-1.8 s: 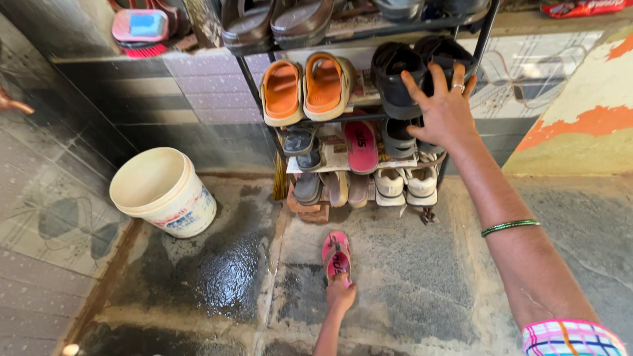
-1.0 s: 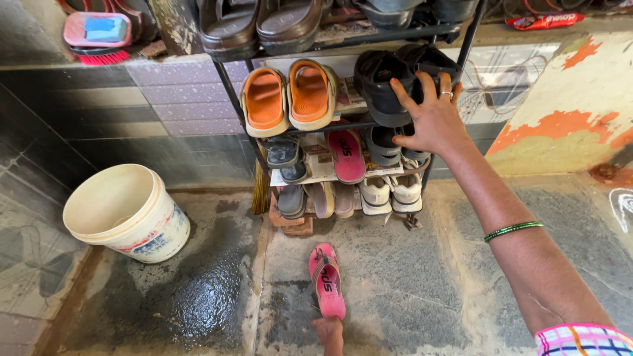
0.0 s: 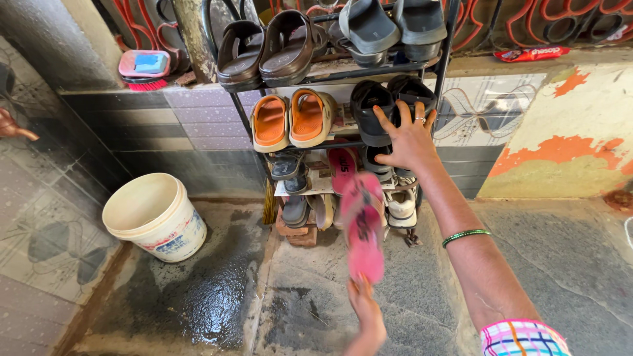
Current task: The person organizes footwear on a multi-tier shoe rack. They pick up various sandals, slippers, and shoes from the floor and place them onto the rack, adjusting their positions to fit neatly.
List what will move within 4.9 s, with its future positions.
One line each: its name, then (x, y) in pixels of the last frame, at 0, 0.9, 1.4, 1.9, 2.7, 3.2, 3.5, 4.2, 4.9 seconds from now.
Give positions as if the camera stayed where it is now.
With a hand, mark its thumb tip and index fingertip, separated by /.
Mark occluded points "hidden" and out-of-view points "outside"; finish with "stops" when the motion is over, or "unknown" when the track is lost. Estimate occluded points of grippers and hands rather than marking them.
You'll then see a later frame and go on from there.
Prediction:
pink flip-flop: (363, 227) (320, 172) stops
left hand: (361, 277)/(358, 275) (333, 191)/(309, 192) (333, 193)/(326, 173) (326, 203)/(327, 180) (306, 221)/(299, 223) (297, 201)/(288, 203) (280, 196)/(276, 197) (281, 186)/(276, 185) (264, 178)/(276, 171)

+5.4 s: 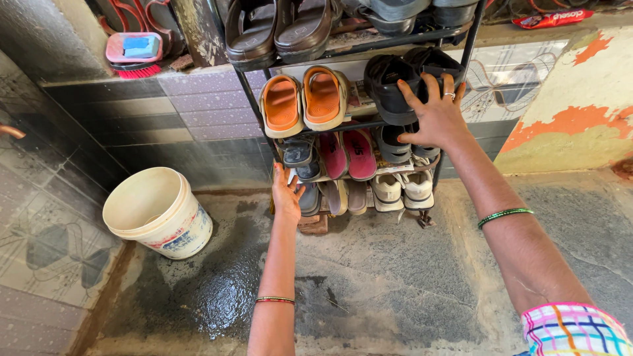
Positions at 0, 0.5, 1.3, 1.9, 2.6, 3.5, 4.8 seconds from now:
black lace-up shoe: (391, 89) (391, 89) (391, 89) (393, 90) (390, 117) (338, 293) (345, 293)
black lace-up shoe: (435, 67) (435, 67) (435, 67) (434, 68) (435, 97) (392, 314) (362, 260)
left hand: (277, 167)/(278, 165) (297, 167)/(299, 166) (363, 171)/(343, 141) (378, 198)/(375, 173) (376, 200)/(361, 161) (350, 310)/(344, 307) (316, 209)/(313, 208)
right hand: (401, 142)/(399, 83) (402, 143)/(400, 84) (404, 144)/(402, 85) (402, 125)/(410, 79) (409, 166)/(413, 150) (380, 320)/(378, 319) (370, 213)/(368, 212)

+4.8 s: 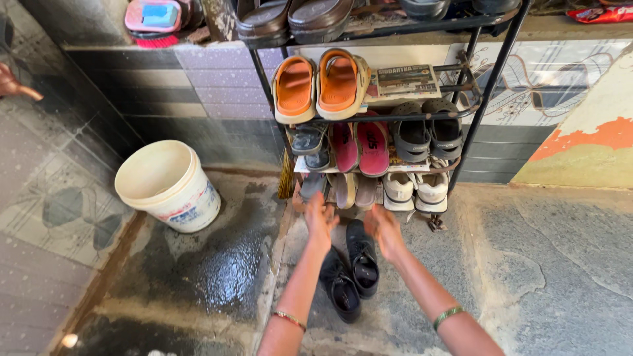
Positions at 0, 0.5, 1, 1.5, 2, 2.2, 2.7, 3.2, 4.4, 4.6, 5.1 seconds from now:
pink flip-flop: (343, 146) (343, 146) (342, 145) (343, 144) (347, 169) (338, 206) (326, 253) (318, 266) (316, 273) stops
pink flip-flop: (373, 147) (369, 145) (370, 145) (369, 141) (375, 163) (369, 197) (348, 236) (348, 252) stops
pair of small dark sandals: (311, 144) (308, 141) (309, 143) (310, 144) (306, 167) (302, 216) (297, 272) (283, 283) (310, 269) stops
gray clog: (410, 133) (410, 133) (410, 133) (410, 133) (410, 133) (410, 133) (410, 133) (410, 133) (410, 133) (410, 137) (391, 165)
left hand: (318, 198)/(316, 196) (297, 146)/(307, 156) (320, 157)/(318, 159) (318, 161)/(312, 157) (313, 208)/(308, 199) (322, 255)/(320, 245) (319, 284)/(321, 285) (298, 301)/(284, 301) (354, 289)/(342, 267) (362, 291)/(351, 267) (365, 291)/(353, 266)
right hand: (375, 208)/(373, 206) (353, 159)/(374, 159) (349, 166)/(368, 157) (351, 169)/(370, 162) (360, 206)/(377, 203) (364, 247)/(376, 240) (351, 273)/(357, 270) (354, 288)/(359, 276) (442, 166)/(428, 127) (439, 164)/(418, 146) (430, 177)/(421, 168)

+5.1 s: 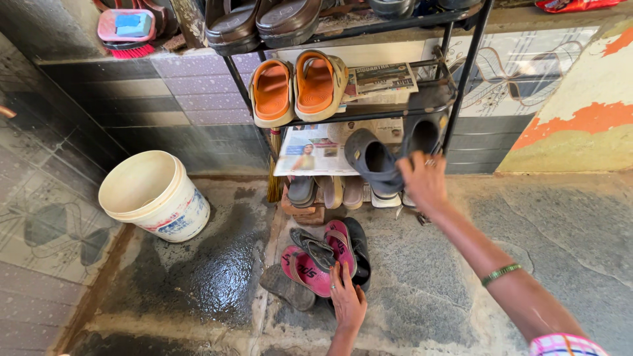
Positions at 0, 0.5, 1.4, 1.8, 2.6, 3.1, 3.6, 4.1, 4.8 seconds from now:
gray clog: (373, 162) (368, 251) (381, 278) stops
gray clog: (427, 124) (402, 230) (397, 250) stops
orange and beige clog: (272, 93) (272, 93) (272, 93) (272, 93) (272, 93) (272, 93) (270, 87) (271, 95) (278, 242)
orange and beige clog: (318, 86) (318, 86) (318, 86) (318, 86) (318, 86) (318, 86) (317, 79) (334, 84) (325, 245)
folded newspaper with a woman's photo: (331, 148) (331, 148) (344, 152) (344, 143) (353, 146) (342, 146) stops
left hand: (356, 288)/(343, 264) (371, 282)/(354, 261) (396, 315)/(386, 301) (395, 318)/(390, 304) (307, 145)/(306, 112) (295, 130)/(308, 122) (295, 123)/(299, 116) (295, 131)/(294, 126) (286, 270)/(284, 264)
right hand: (411, 171)/(401, 163) (403, 285)/(393, 274) (364, 207)/(367, 189) (385, 192)/(385, 163) (386, 200)/(383, 166) (381, 188)/(381, 184) (385, 194)/(383, 186) (386, 196)/(381, 164) (385, 204)/(383, 172)

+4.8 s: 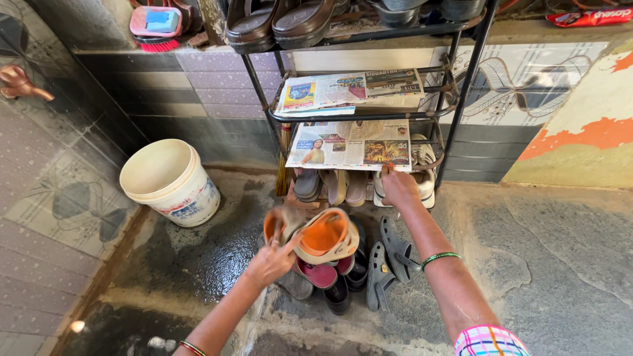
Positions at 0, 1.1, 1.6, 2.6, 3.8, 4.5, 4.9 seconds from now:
orange and beige clog: (282, 229) (274, 261) (271, 257) (261, 264) stops
dark brown sandal: (250, 24) (250, 24) (250, 24) (250, 24) (240, 22) (160, 191) (253, 249)
dark brown sandal: (303, 21) (303, 21) (303, 21) (303, 21) (293, 0) (202, 189) (278, 227)
left hand: (287, 257)/(287, 250) (295, 285)/(297, 282) (303, 270)/(306, 271) (254, 227)/(256, 226) (254, 228)/(255, 227) (218, 265)/(209, 254) (211, 269)/(203, 258)
right hand: (388, 202)/(389, 170) (387, 204)/(393, 179) (387, 202)/(391, 173) (285, 58)/(266, 26) (275, 54)/(271, 34) (210, 200)/(194, 181) (274, 250)/(266, 244)

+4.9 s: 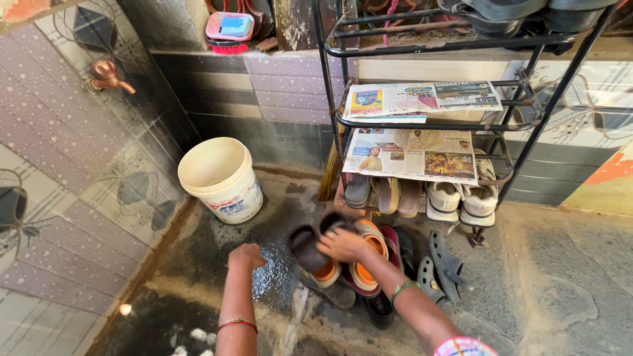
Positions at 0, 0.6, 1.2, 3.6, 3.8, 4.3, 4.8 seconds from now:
dark brown sandal: (309, 249) (309, 253) (319, 259) stops
dark brown sandal: (337, 229) (336, 236) (338, 238) hidden hidden (378, 252) (378, 252)
stacked gray slide sandals: (497, 15) (497, 15) (497, 15) (497, 15) (497, 15) (497, 15) outside
stacked gray slide sandals: (576, 13) (576, 13) (576, 13) (576, 13) (576, 13) (576, 13) outside
left hand: (265, 264)/(256, 253) (280, 262)/(273, 251) (288, 260)/(281, 247) (369, 236)/(375, 206) (357, 231)/(367, 199) (435, 171)/(446, 140) (540, 38)/outside
right hand: (330, 252)/(322, 245) (347, 259)/(331, 248) (349, 256)/(335, 249) (401, 215)/(392, 199) (426, 208)/(413, 183) (508, 85)/(524, 57) (558, 24)/outside

